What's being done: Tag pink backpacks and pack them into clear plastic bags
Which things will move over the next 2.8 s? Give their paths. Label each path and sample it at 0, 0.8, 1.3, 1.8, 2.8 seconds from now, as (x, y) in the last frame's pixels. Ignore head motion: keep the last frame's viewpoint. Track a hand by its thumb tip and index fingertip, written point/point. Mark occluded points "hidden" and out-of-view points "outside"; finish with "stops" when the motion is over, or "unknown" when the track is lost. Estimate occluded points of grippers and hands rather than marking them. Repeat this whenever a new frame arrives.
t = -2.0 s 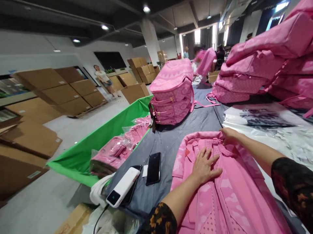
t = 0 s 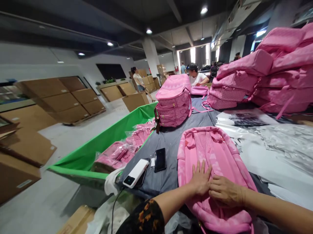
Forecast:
pink backpack: (213, 172) (210, 159) (208, 167) (208, 168) (214, 172)
clear plastic bag: hidden hidden hidden (244, 118) (216, 144)
left hand: (213, 180)/(211, 164) (221, 156)/(215, 144) (222, 162)/(217, 149) (220, 163)/(216, 150) (195, 166)/(186, 152)
right hand: (214, 201)/(212, 200) (220, 149)/(215, 141) (230, 126)/(234, 128) (246, 118)/(243, 124) (201, 137)/(206, 143)

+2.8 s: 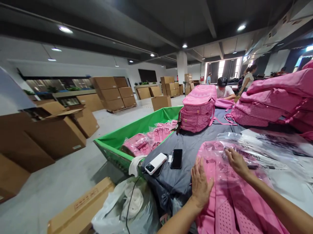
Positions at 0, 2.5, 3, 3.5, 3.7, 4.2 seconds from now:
pink backpack: (230, 192) (224, 162) stops
clear plastic bag: (240, 159) hidden hidden (228, 185) (223, 183) (224, 183)

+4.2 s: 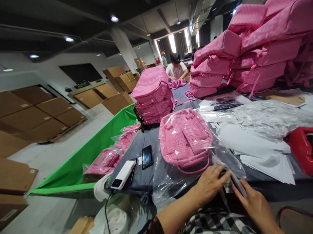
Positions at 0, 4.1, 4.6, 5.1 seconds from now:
left hand: (223, 179)/(226, 177) (153, 205)/(160, 199) (153, 177)/(156, 175) (197, 177)/(187, 168)

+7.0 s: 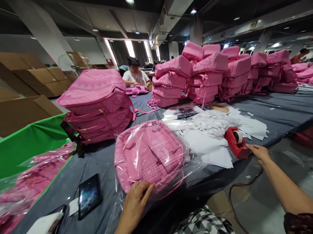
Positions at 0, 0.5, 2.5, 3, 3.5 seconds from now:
pink backpack: (149, 158) (150, 156) (153, 152) (153, 153) (150, 154)
clear plastic bag: (153, 163) (153, 162) (158, 157) (158, 158) (152, 159)
left hand: (155, 185)/(150, 195) (154, 183)/(150, 195) (140, 190)/(141, 192) (141, 188)/(140, 192) (142, 187)/(141, 190)
right hand: (244, 141)/(246, 146) (243, 150)/(249, 158) unknown

